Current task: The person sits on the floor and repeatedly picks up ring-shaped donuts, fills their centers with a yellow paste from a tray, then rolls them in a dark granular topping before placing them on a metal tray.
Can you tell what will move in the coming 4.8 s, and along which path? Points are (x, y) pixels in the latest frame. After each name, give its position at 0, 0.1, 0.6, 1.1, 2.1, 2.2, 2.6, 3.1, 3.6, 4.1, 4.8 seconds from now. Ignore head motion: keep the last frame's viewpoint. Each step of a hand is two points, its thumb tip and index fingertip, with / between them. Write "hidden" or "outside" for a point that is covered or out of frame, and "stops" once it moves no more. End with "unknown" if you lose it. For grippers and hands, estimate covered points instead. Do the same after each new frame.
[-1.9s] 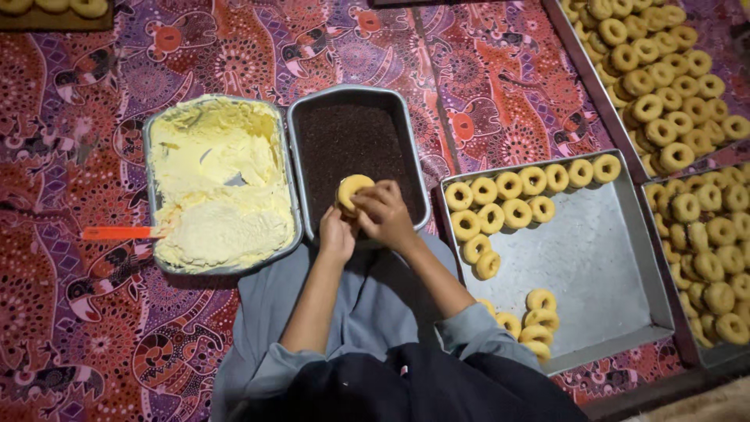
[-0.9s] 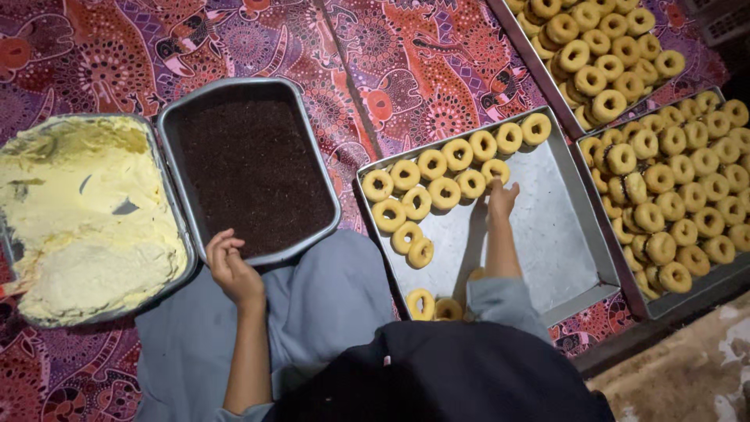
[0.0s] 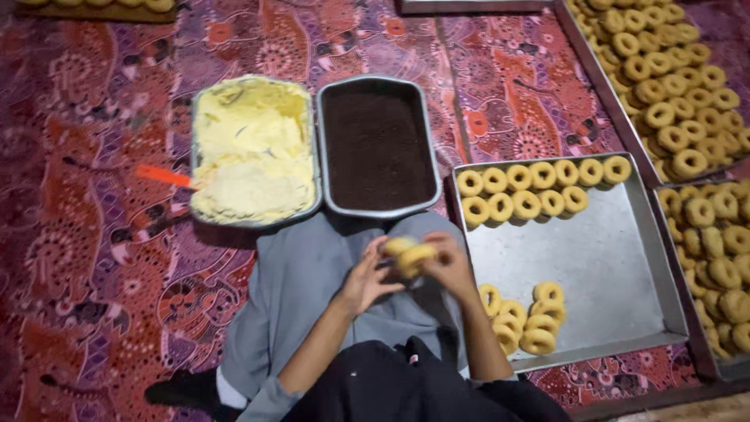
yellow ring donut: (398, 249) (372, 254) (240, 255) (238, 246) (231, 244) (232, 242) (294, 224) (373, 158) (390, 153) (607, 205) (593, 194)
yellow ring donut: (415, 259) (377, 284) (246, 244) (215, 206) (225, 230) (240, 195) (314, 186) (414, 172) (390, 168) hidden hidden
left hand: (375, 255)/(380, 242) (366, 252)/(369, 238) (227, 259)/(223, 246) (207, 251)/(219, 235) (212, 251)/(231, 231) (209, 255)/(223, 235) (270, 226)/(286, 213) (375, 158)/(372, 152) (378, 160)/(388, 153) (340, 201)/(330, 182) (309, 237)/(300, 223)
right hand: (426, 263)/(428, 252) (386, 282)/(384, 264) (259, 253)/(257, 239) (229, 226)/(230, 225) (237, 238)/(237, 229) (247, 213)/(243, 199) (322, 196)/(322, 183) (427, 171)/(420, 159) (405, 150)/(422, 127) (613, 204)/(610, 208) (548, 260)/(569, 253)

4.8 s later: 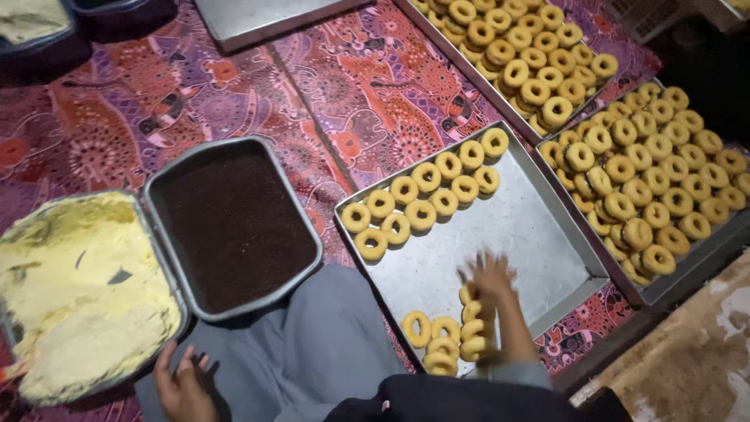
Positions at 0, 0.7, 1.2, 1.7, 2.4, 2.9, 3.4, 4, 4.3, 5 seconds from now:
yellow ring donut: hidden (415, 299) (390, 298) (205, 379) (93, 401) (69, 386) (86, 377) (204, 247) (225, 230) (381, 208)
yellow ring donut: hidden (418, 280) (408, 276) (197, 386) (36, 355) (39, 347) (20, 392) (244, 247) (257, 238) (377, 225)
left hand: (185, 361)/(170, 347) (266, 362)/(270, 340) (268, 367)/(268, 343) (184, 349)/(209, 331) outside/(73, 391) (25, 413)/(40, 380) (40, 402)/(64, 362) (205, 256)/(198, 256) (209, 238)/(216, 236) (239, 250)/(214, 233)
right hand: (462, 259)/(480, 242) (409, 284)/(421, 263) (394, 291)/(411, 260) (194, 379)/(181, 351) (47, 365)/(25, 361) (48, 371)/(32, 364) (47, 389)/(27, 380) (242, 252)/(243, 243) (266, 233)/(260, 223) (390, 214)/(388, 206)

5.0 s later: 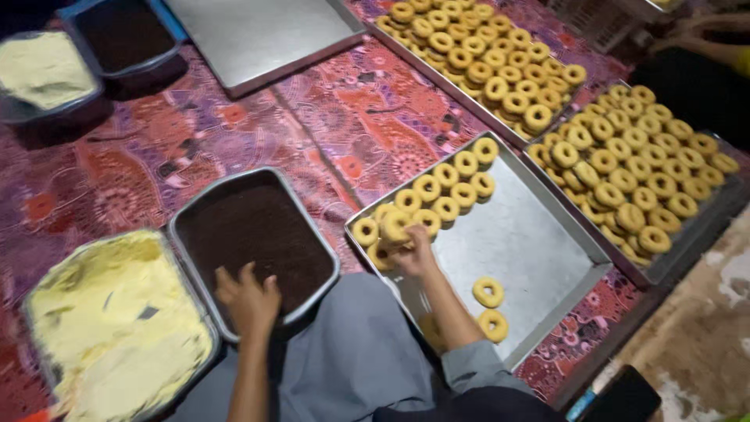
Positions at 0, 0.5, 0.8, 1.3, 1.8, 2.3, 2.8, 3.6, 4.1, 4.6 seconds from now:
yellow ring donut: (397, 226) (506, 179) (492, 172) stops
yellow ring donut: hidden hidden hidden (460, 327) (396, 316) (176, 410) outside outside outside (224, 276)
yellow ring donut: (487, 292) (487, 292) (487, 292) (469, 306) (409, 302) (182, 397) (101, 385) outside (122, 417) (273, 271)
left hand: (274, 279)/(250, 265) (235, 334)/(226, 334) (252, 342)/(240, 338) (223, 391)/(211, 380) (279, 397)/(274, 378) (164, 421)/(182, 385) outside outside/(128, 421) outside/(134, 402) (240, 283)/(234, 280)
right hand: (407, 230)/(403, 223) (509, 170)/(511, 172) (504, 180)/(509, 182) (463, 302)/(469, 290) (406, 309)/(409, 289) outside/(174, 415) (112, 407)/(91, 401) outside outside (278, 271)/(271, 263)

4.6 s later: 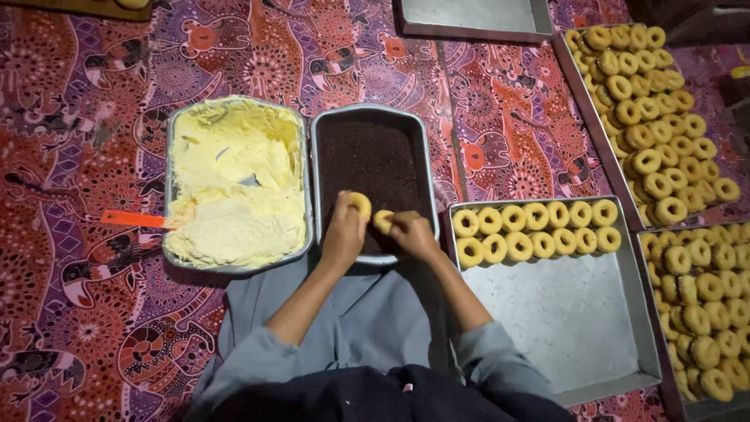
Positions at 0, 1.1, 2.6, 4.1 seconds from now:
yellow ring donut: (357, 206) (494, 301) (472, 292) (472, 292)
yellow ring donut: hidden (509, 382) (364, 298) (229, 285)
yellow ring donut: (504, 358) (504, 358) (397, 325) (224, 263)
left hand: (363, 219)/(355, 213) (379, 245)/(363, 223) (352, 302)/(380, 301) (197, 297)/(212, 277)
right hand: (393, 226)/(389, 214) (496, 303)/(505, 304) (402, 328)/(399, 301) (224, 282)/(220, 271)

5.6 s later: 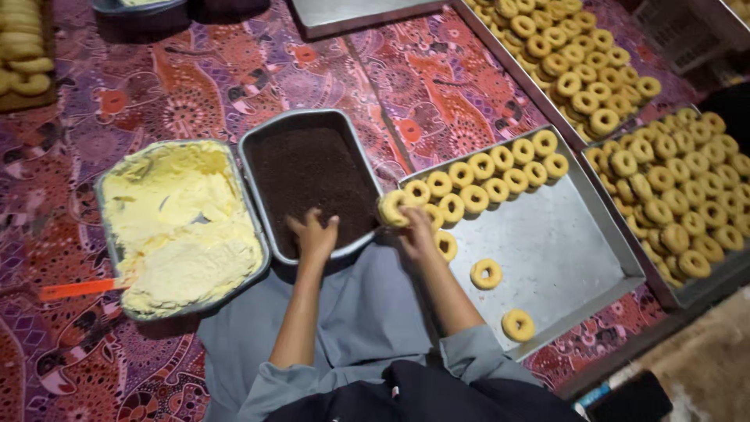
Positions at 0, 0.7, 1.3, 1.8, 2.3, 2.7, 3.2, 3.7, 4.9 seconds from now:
yellow ring donut: (396, 207) (465, 241) stops
yellow ring donut: (486, 274) (483, 281) (496, 317) (297, 326) (177, 319) (155, 346) (156, 333) (211, 315) (282, 307)
yellow ring donut: (518, 325) (518, 325) (490, 325) (293, 331) (199, 345) (191, 339) (196, 332) (215, 321) (264, 301)
left hand: (333, 219)/(316, 210) (289, 256)/(269, 241) (328, 283)/(321, 270) (262, 321)/(283, 299) (168, 362)/(182, 336) (161, 346)/(179, 319) (165, 340)/(180, 314) (192, 334)/(206, 308) (245, 313)/(257, 290)
right hand: (403, 208)/(404, 204) (479, 267)/(490, 256) (486, 320)/(508, 298) (294, 323)/(293, 303) (195, 328)/(182, 312) (181, 346)/(161, 337) (184, 333)/(175, 327) (231, 338)/(215, 322) (294, 326)/(284, 306)

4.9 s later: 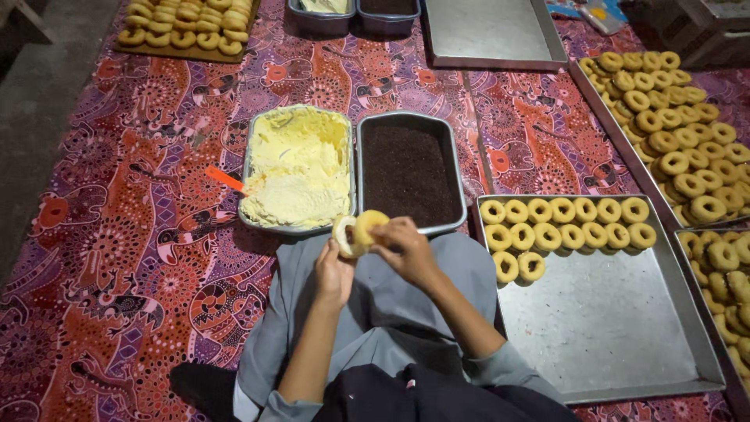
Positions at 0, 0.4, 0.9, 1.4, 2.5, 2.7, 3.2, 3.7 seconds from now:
yellow ring donut: (371, 227) (367, 224) (352, 225) (416, 200) (462, 214) hidden hidden hidden
yellow ring donut: (347, 236) (349, 231) (343, 238) (382, 215) (466, 202) (553, 247) (557, 264) hidden
left hand: (332, 237)/(344, 225) (334, 234)/(348, 221) (325, 231)/(345, 220) (377, 213)/(383, 218) (409, 197)/(404, 190) (356, 212)/(352, 200) (345, 275)/(335, 262) (460, 271)/(469, 265)
right hand: (372, 250)/(372, 229) (373, 246)/(372, 229) (363, 241)/(360, 222) (413, 204)/(415, 195) (470, 210)/(470, 205) (553, 250)/(559, 250) (563, 256)/(589, 258) (455, 209)/(464, 193)

